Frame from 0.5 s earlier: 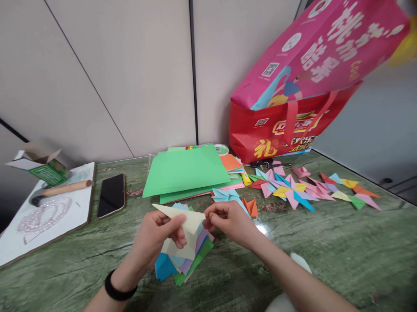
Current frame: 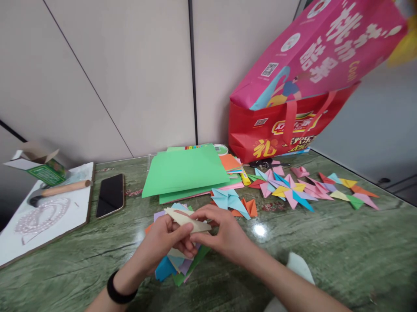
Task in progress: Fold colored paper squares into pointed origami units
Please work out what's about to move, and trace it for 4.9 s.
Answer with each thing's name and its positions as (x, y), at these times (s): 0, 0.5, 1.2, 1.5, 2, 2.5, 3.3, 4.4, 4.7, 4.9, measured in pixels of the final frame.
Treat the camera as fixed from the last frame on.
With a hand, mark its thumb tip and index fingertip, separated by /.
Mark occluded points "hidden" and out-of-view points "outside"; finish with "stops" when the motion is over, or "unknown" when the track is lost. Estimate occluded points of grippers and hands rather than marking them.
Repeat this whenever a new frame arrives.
pale yellow origami paper: (187, 222) (189, 218) (192, 216) (190, 218) (190, 226) (191, 226) (195, 236) (193, 233) (195, 234) (196, 236)
left hand: (198, 226)/(196, 239) (194, 220)/(192, 222) (193, 220)/(189, 220) (193, 220)/(185, 222) (193, 221)/(192, 224) (193, 224)/(193, 224) (196, 227)/(188, 241) (195, 231)/(193, 236) (195, 230)/(185, 242) (196, 232)/(186, 244)
right hand: (192, 237)/(188, 222) (197, 218)/(188, 219) (202, 212)/(195, 217) (196, 217)/(195, 213) (197, 219)/(201, 218) (195, 232)/(198, 216) (193, 234)/(194, 220) (197, 225)/(195, 226) (197, 222)/(198, 224) (198, 222)/(199, 219)

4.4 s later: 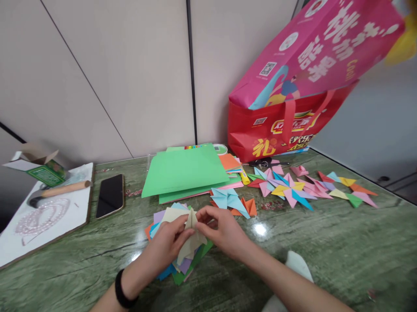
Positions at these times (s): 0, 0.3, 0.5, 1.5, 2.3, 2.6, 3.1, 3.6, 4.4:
pale yellow origami paper: (193, 232) (194, 234) (195, 235) (193, 246) (195, 238) (195, 238) (196, 240) stops
left hand: (194, 231)/(193, 236) (195, 230)/(185, 241) (196, 232)/(185, 243) (196, 227)/(193, 237) (194, 228)/(190, 226) (194, 229)/(193, 231) (194, 225)/(191, 232) (195, 229)/(192, 231) (197, 224)/(195, 238)

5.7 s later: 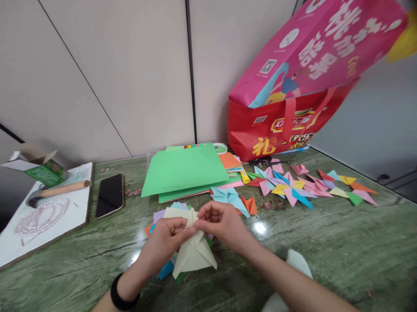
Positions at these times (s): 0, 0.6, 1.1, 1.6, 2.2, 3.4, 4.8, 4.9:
pale yellow origami paper: (194, 246) (194, 244) (194, 238) (193, 233) (193, 233) (194, 236) stops
left hand: (200, 228)/(198, 239) (201, 233)/(197, 240) (198, 232)/(199, 234) (195, 228)/(198, 230) (195, 227)/(199, 227) (200, 232)/(199, 227) stops

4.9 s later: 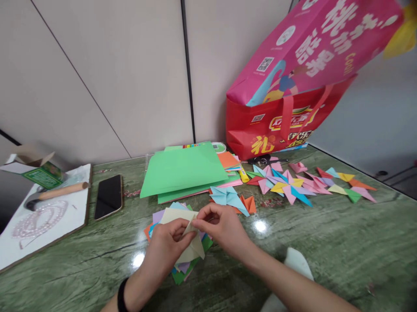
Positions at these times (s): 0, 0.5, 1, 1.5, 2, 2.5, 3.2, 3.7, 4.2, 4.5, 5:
pale yellow origami paper: (194, 238) (194, 241) (195, 241) (194, 241) (194, 250) (194, 252) (193, 251) (194, 255) (194, 247) (192, 242) (191, 234)
left hand: (197, 234)/(199, 231) (199, 234)/(199, 231) (199, 233)/(199, 231) (199, 234)/(199, 238) (203, 235)/(201, 240) (203, 235)/(196, 245) (201, 232)/(196, 241) (202, 237)/(193, 249) (202, 231)/(197, 240) (198, 225)/(194, 236) (195, 225)/(193, 231)
right hand: (193, 223)/(197, 223) (193, 224)/(197, 224) (192, 224)/(197, 226) (194, 222)/(197, 226) (192, 219)/(199, 223) (194, 231)/(199, 220) (193, 229)/(198, 225) (190, 223)/(198, 232) (191, 222)/(196, 219) (193, 223)/(199, 213) (193, 224)/(194, 221)

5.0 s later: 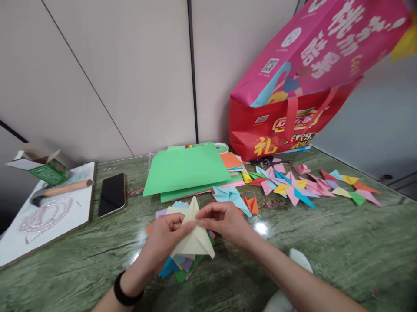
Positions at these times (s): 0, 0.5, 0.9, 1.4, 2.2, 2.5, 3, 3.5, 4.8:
pale yellow origami paper: (194, 232) (192, 229) (191, 221) (195, 208) (195, 211) (194, 209) (195, 209) (196, 209) (199, 222)
left hand: (199, 223)/(195, 230) (198, 223)/(195, 228) (201, 227)/(198, 229) (199, 231)/(193, 218) (193, 224)/(191, 217) stops
right hand: (197, 222)/(197, 219) (200, 229)/(197, 227) (195, 228)/(200, 224) (201, 212)/(207, 210) (200, 218)/(202, 215) (201, 214)/(200, 217) (203, 214)/(199, 207) (202, 212)/(205, 208) (194, 222)/(196, 223)

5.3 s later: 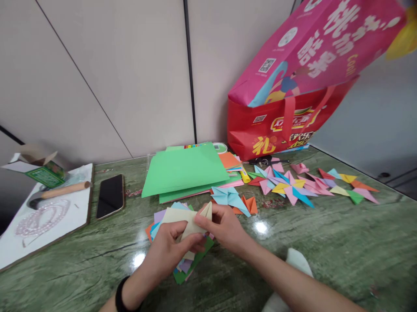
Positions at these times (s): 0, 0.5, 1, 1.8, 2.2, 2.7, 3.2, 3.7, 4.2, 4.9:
pale yellow origami paper: (198, 223) (202, 221) (194, 221) (195, 218) (195, 215) (197, 228) (192, 225) stops
left hand: (206, 236)/(206, 242) (207, 251)/(217, 227) (207, 235)/(207, 234) (202, 230)/(207, 230) (195, 229)/(203, 215) (201, 227)/(203, 210) (195, 223)/(186, 196) (194, 220)/(187, 198) (193, 217)/(187, 199) (190, 215)/(184, 201)
right hand: (195, 218)/(202, 227) (200, 211)/(207, 215) (193, 231)/(197, 222) (200, 218)/(201, 215) (198, 209)/(194, 214) (199, 220)/(198, 208) (197, 223)/(190, 214) (196, 227)/(190, 212) (194, 228)/(189, 211) (200, 214)/(194, 218)

